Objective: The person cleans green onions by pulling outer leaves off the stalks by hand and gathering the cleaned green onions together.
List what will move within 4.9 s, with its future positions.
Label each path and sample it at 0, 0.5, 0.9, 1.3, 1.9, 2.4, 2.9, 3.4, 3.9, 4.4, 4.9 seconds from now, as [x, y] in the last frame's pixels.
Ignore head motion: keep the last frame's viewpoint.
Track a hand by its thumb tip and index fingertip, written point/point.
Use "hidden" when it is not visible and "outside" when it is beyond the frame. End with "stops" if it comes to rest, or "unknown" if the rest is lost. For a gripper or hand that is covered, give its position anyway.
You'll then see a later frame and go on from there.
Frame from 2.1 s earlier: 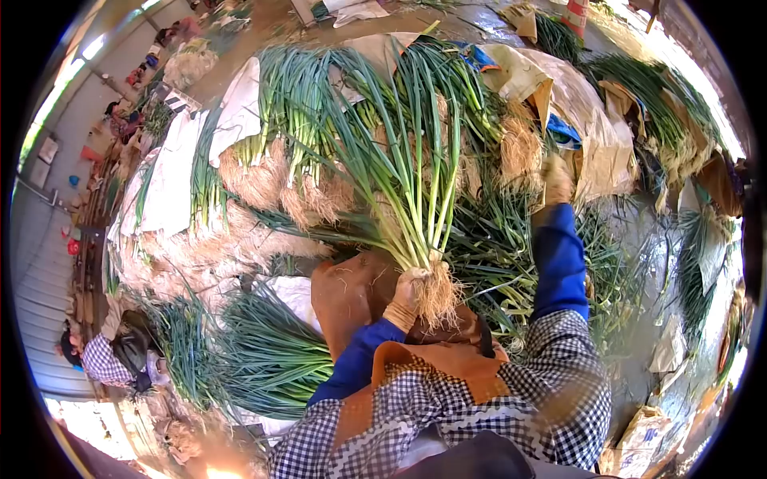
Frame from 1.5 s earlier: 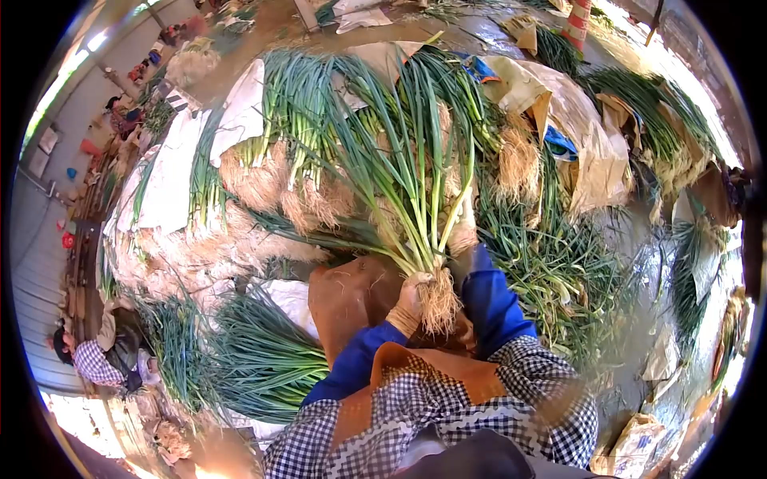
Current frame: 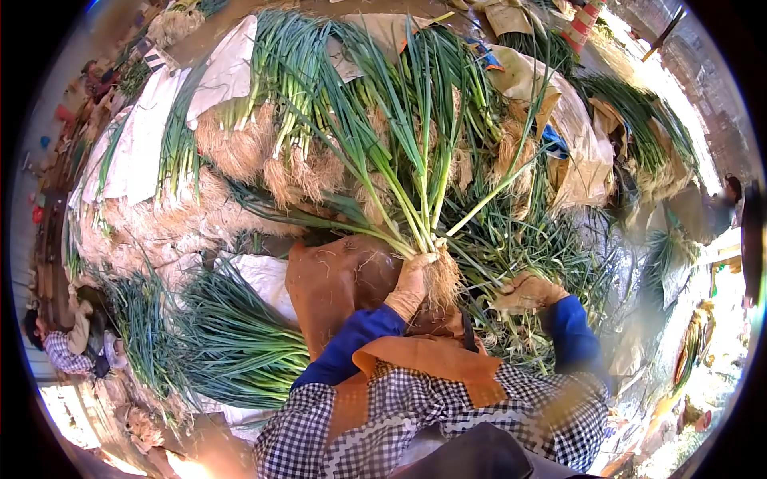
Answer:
bunch of green onions: [415, 186] [411, 182] [414, 188] [422, 192] [417, 188] [421, 192] [425, 190] [400, 195] [394, 197] [324, 253] [198, 227]
left hand: [433, 256]/[438, 241] [436, 258]/[437, 240] [439, 256]/[441, 241] [431, 258]/[439, 246] [423, 258]/[436, 244] [430, 257]/[436, 246] [422, 261]/[432, 252] [407, 268]/[420, 248] [408, 268]/[424, 249] [314, 375]/[340, 313] [188, 425]/[172, 323]
right hand: [503, 292]/[504, 293] [441, 166]/[451, 170] [451, 229]/[450, 220] [526, 286]/[531, 274] [604, 280]/[596, 275] [439, 245]/[447, 253] [457, 216]/[455, 203] [446, 245]/[435, 247] [452, 213]/[434, 208] [350, 233]/[324, 233] [341, 138]/[352, 124]

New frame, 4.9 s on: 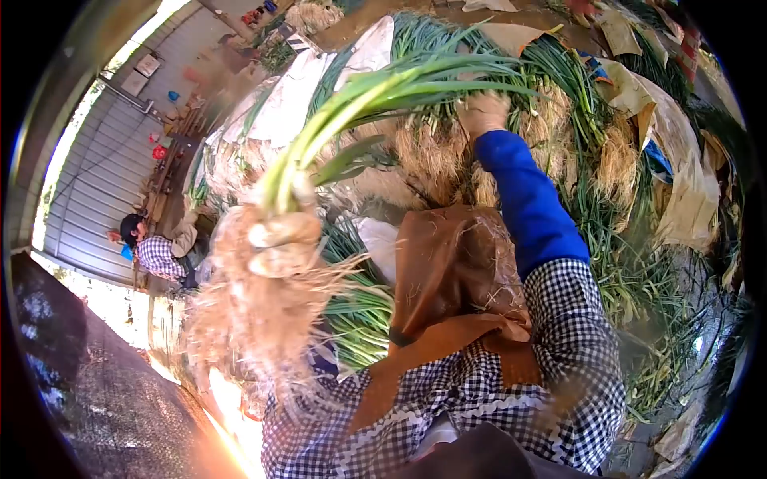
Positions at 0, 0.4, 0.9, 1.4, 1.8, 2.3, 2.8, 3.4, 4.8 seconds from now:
bunch of green onions: [330, 120] [228, 127] [173, 277] [338, 331] [322, 336] [318, 322] hidden hidden hidden
left hand: [260, 239]/[289, 177] [206, 238]/[217, 189] [205, 291]/[206, 264] [384, 351]/[386, 343] [353, 354]/[354, 358] [320, 321]/[318, 320] [289, 322]/[289, 319] [344, 332]/[338, 332] [321, 317]/[312, 314]
right hand: [455, 116]/[466, 108] [326, 130]/[317, 117] [425, 146]/[426, 135] [453, 167]/[444, 155] [469, 174]/[471, 165] [518, 196]/[521, 192] [534, 209]/[536, 207] [591, 133]/[590, 128] [547, 146]/[548, 151]

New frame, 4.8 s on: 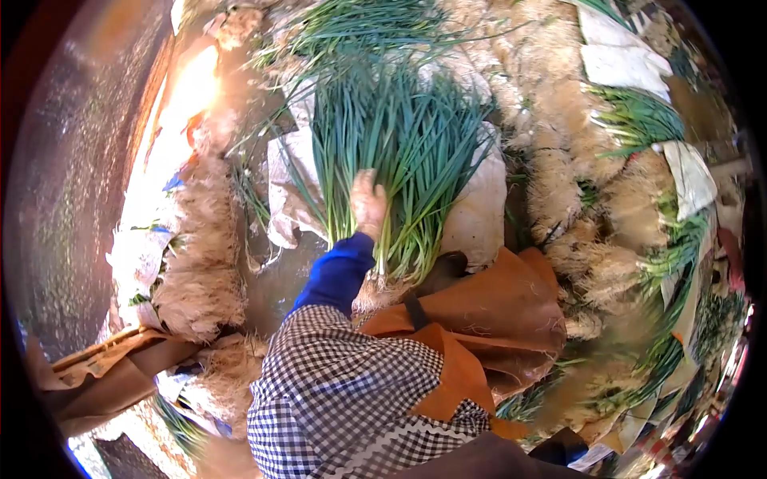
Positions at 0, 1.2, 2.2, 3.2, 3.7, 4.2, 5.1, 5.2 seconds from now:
small bunch of green onions: hidden [597, 389] [591, 406] [591, 405] [588, 400] [574, 412] [587, 416] [594, 406]
left hand: [386, 189]/[383, 174] [561, 388]/[559, 391] [548, 408]/[555, 403] [546, 409]/[564, 402] [556, 406]/[549, 420] [544, 393]/[534, 408] [554, 413]/[546, 415] [563, 396]/[555, 396]
right hand: [609, 390]/[604, 383] [511, 436]/[508, 438] [565, 406]/[557, 412] [563, 409]/[555, 416] [563, 406]/[563, 392] [548, 417]/[543, 415] [579, 405]/[580, 395] [584, 439]/[580, 438]

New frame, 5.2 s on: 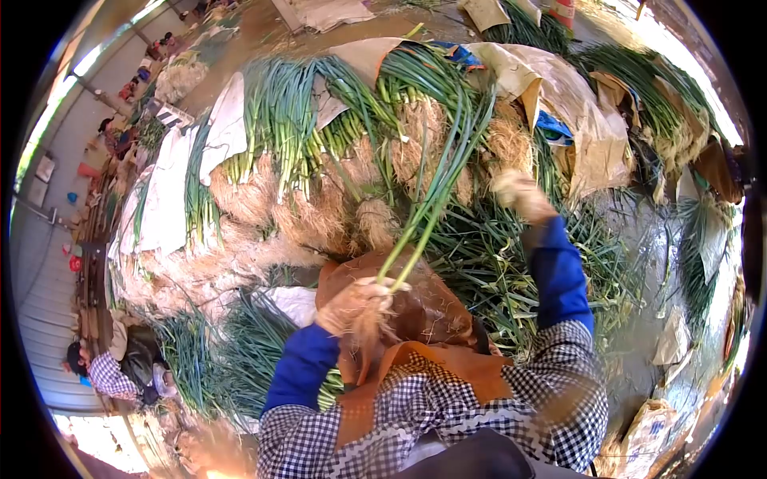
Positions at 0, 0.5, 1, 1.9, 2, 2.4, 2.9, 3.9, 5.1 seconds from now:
small bunch of green onions: [429, 210] [406, 238] [367, 261] [334, 264] [311, 259] [130, 133] [379, 188] [400, 225] [410, 216]
left hand: [389, 289]/[405, 287] [361, 307]/[362, 285] [272, 280]/[277, 258] [251, 252]/[277, 226] [199, 232]/[213, 207] [139, 216]/[142, 211] [403, 224]/[407, 226] [455, 258]/[458, 255] [444, 261]/[436, 259]
right hand: [506, 181]/[502, 191] [418, 246]/[416, 224] [495, 249]/[494, 235] [403, 278]/[392, 270] [417, 280]/[411, 277] [490, 137]/[497, 128] [471, 216]/[465, 214] [443, 211]/[447, 212] [485, 251]/[488, 243]

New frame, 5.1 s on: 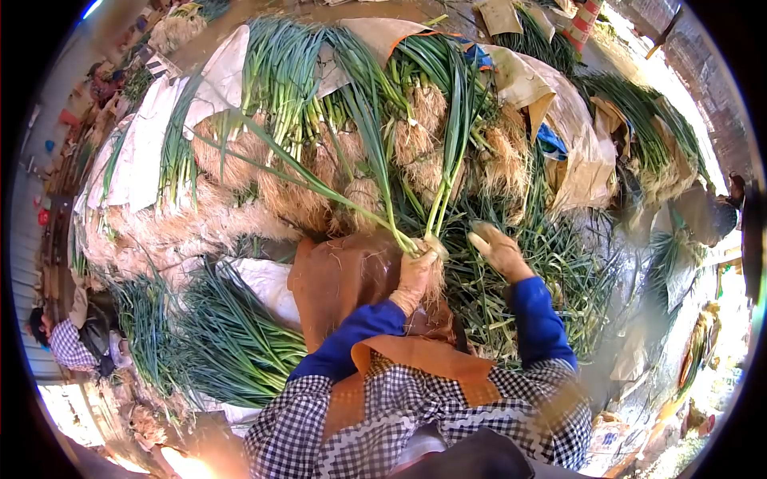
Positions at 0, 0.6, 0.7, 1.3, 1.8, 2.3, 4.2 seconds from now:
small bunch of green onions: [405, 201] [416, 194] [421, 194] [414, 198] [410, 194] [408, 187] [381, 172]
left hand: [434, 251]/[426, 249] [425, 243]/[431, 238] [431, 249]/[439, 245] [442, 254]/[428, 243] [428, 243]/[424, 236] [432, 245]/[438, 239] [412, 232]/[429, 221]
right hand: [476, 246]/[478, 239] [467, 210]/[460, 205] [452, 184]/[439, 185] [448, 192]/[456, 198] [507, 277]/[510, 268] [424, 187]/[431, 188] [444, 176]/[445, 183]

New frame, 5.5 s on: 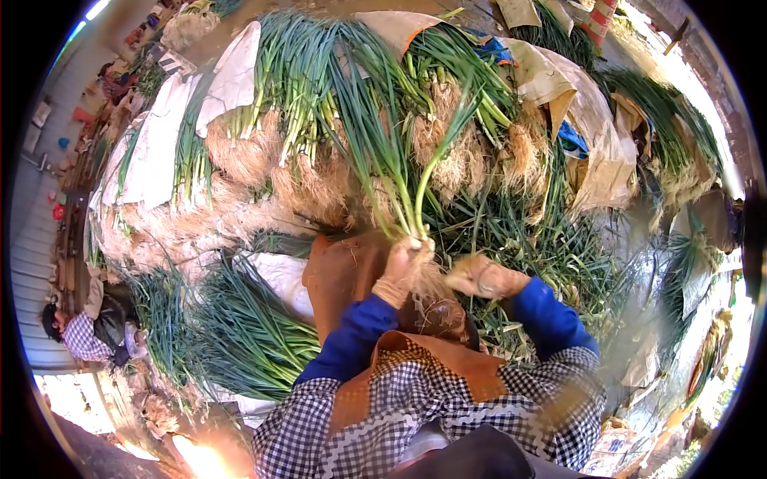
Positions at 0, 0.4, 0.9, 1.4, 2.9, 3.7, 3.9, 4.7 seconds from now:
small bunch of green onions: [398, 186] [398, 172] [424, 201] [431, 194] stops
left hand: [424, 247]/[433, 235] [430, 238]/[433, 230] [453, 255]/[464, 248] [456, 264]/[458, 255] [455, 258]/[459, 253] [448, 257]/[452, 247] [446, 252]/[450, 244] [442, 251]/[449, 246]
right hand: [455, 282]/[463, 282] [506, 124]/[510, 121] [481, 253]/[467, 239] [469, 240]/[474, 244] [469, 212]/[464, 212] [459, 218]/[457, 222] [454, 252]/[457, 261] [462, 285]/[467, 286]

